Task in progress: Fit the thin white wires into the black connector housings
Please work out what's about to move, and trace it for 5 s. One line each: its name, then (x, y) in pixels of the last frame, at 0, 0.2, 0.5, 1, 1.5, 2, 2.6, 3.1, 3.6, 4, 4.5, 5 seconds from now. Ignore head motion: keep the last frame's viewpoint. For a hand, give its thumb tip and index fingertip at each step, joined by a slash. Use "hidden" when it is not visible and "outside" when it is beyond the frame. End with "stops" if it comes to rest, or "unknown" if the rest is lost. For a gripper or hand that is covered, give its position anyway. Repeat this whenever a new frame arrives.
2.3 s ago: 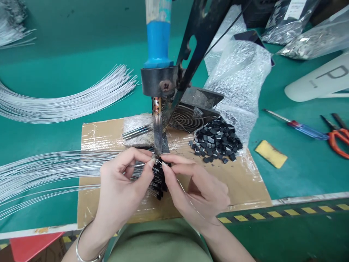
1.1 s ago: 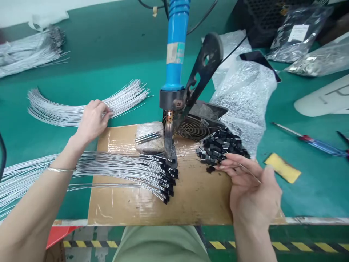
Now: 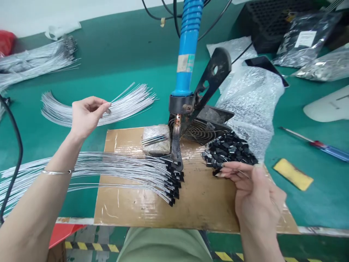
thin silver solder wire: (245, 175) (246, 175) (248, 178) (250, 180) (216, 217) (216, 207) (216, 212) (214, 203) (213, 214) (209, 184) (209, 183) (205, 190)
small bunch of white wires: (98, 110) (102, 114) (102, 114) (84, 118) (108, 154) (102, 156) (109, 168) (113, 169) (106, 168) (114, 173) (117, 172) (116, 177)
left hand: (112, 104)/(111, 106) (122, 112)/(121, 113) (120, 108)/(119, 111) (100, 114)/(96, 116) (134, 178)/(131, 186) (135, 179)/(131, 188) (166, 195)/(169, 198) (173, 188)/(172, 200) (160, 208)/(165, 215) (168, 177)/(165, 184) (169, 176)/(167, 182) (171, 178)/(169, 185)
right hand: (255, 165)/(230, 167) (256, 166)/(230, 168) (256, 166)/(231, 169) (264, 168)/(232, 170) (174, 199)/(178, 210) (177, 190)/(183, 202) (178, 195)/(182, 207) (178, 191)/(184, 202) (172, 202)/(177, 214) (230, 174)/(194, 184) (215, 173)/(191, 185) (180, 178)/(173, 177)

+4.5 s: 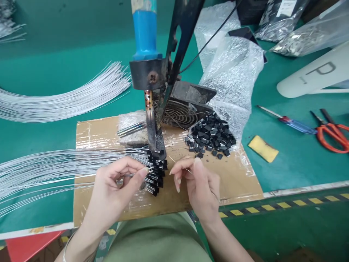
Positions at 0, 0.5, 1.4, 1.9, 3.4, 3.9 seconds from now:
thin silver solder wire: (189, 171) (184, 181) stops
small bunch of white wires: (82, 177) (81, 183) stops
left hand: (148, 170)/(146, 177) (149, 172)/(148, 180) (149, 173)/(150, 182) (149, 175)/(151, 183) (149, 172)/(149, 176) (149, 174)/(150, 180)
right hand: (195, 160)/(172, 175) (159, 170)/(151, 171) (158, 173)/(156, 176) (160, 173)/(157, 176) (158, 172)/(156, 173) (158, 172)/(157, 176)

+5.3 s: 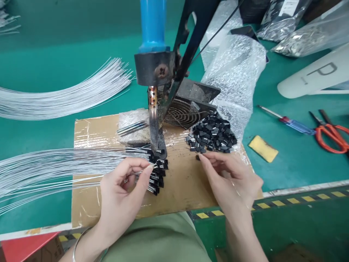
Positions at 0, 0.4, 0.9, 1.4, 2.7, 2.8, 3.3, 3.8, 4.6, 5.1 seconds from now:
thin silver solder wire: (233, 186) (231, 187) (216, 175) (199, 180) (182, 170) (181, 172) (193, 189) stops
black connector housing: (198, 157) (195, 156) (183, 160) (162, 161) (155, 158) (155, 158) (155, 153) stops
left hand: (147, 169)/(149, 170) (149, 170)/(149, 172) (147, 168)/(149, 170) (151, 168)/(152, 173) (153, 162)/(152, 169) (152, 161)/(150, 167) (150, 158)/(150, 163) (150, 154)/(150, 160) stops
right hand: (201, 156)/(201, 156) (197, 157)/(198, 159) (185, 162)/(186, 157) (164, 162)/(162, 161) (184, 164)/(174, 158) (183, 163)/(181, 176) (168, 166)/(173, 176) (168, 164)/(175, 174) (166, 164)/(172, 174) (166, 163)/(172, 174)

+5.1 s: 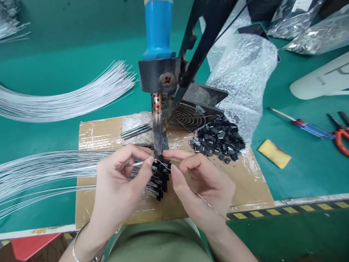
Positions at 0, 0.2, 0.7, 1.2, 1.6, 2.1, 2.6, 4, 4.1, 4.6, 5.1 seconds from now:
thin silver solder wire: (198, 195) (197, 195) (196, 195) (196, 195) (195, 196) (192, 197) stops
right hand: (170, 168)/(176, 180) (170, 167)/(175, 179) (169, 170)/(175, 180) (170, 169)/(175, 179) (168, 171)/(173, 178) (168, 171)/(172, 180) (167, 172)/(170, 178) (166, 170)/(168, 174) stops

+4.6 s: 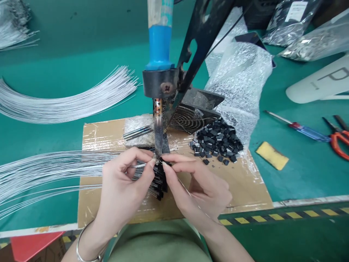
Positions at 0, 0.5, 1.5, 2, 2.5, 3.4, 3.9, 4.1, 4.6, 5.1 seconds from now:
thin silver solder wire: (190, 196) (189, 196) (242, 164) (241, 165) (240, 166) (203, 192) (200, 192) (200, 194) (198, 194) (200, 192)
small bunch of white wires: hidden hidden hidden hidden (65, 101) (73, 176) (73, 179) (74, 180) (89, 186) (88, 186)
left hand: (155, 161)/(155, 168) (155, 163)/(155, 168) (101, 115)/(100, 107) (98, 107)/(97, 110) (74, 98)/(72, 101) (120, 180)/(116, 189) (121, 184)/(117, 194) (127, 187)/(126, 192) (159, 181)/(160, 192) (155, 178)/(155, 186)
right hand: (166, 169)/(168, 172) (166, 169)/(166, 172) (250, 153)/(229, 157) unknown

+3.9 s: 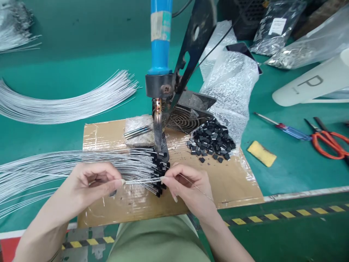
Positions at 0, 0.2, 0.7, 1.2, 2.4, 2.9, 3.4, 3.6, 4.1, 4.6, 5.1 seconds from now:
thin silver solder wire: (196, 186) (197, 188) (195, 188) (196, 185) (195, 180) (195, 180) (194, 178) (195, 176) (195, 182) stops
small bunch of white wires: (76, 175) (77, 176) (91, 182) (91, 182) (92, 182) (92, 182) (92, 182) stops
left hand: (122, 180)/(118, 190) (127, 184)/(127, 188) (159, 177)/(159, 188) (154, 174)/(154, 182) (156, 177)/(156, 187) (157, 179)/(155, 191) (155, 176)/(157, 183) (154, 175)/(155, 181) (159, 172)/(158, 183) (157, 172)/(158, 178) (155, 175)/(155, 180)
right hand: (160, 177)/(166, 186) (162, 179)/(168, 188) (166, 175)/(168, 187) (174, 168)/(162, 171) (166, 177)/(164, 183) (165, 179)/(164, 183) (168, 172)/(164, 178) (168, 173)/(165, 177) (171, 172)/(164, 171) (165, 173)/(164, 174) (167, 173)/(165, 176)

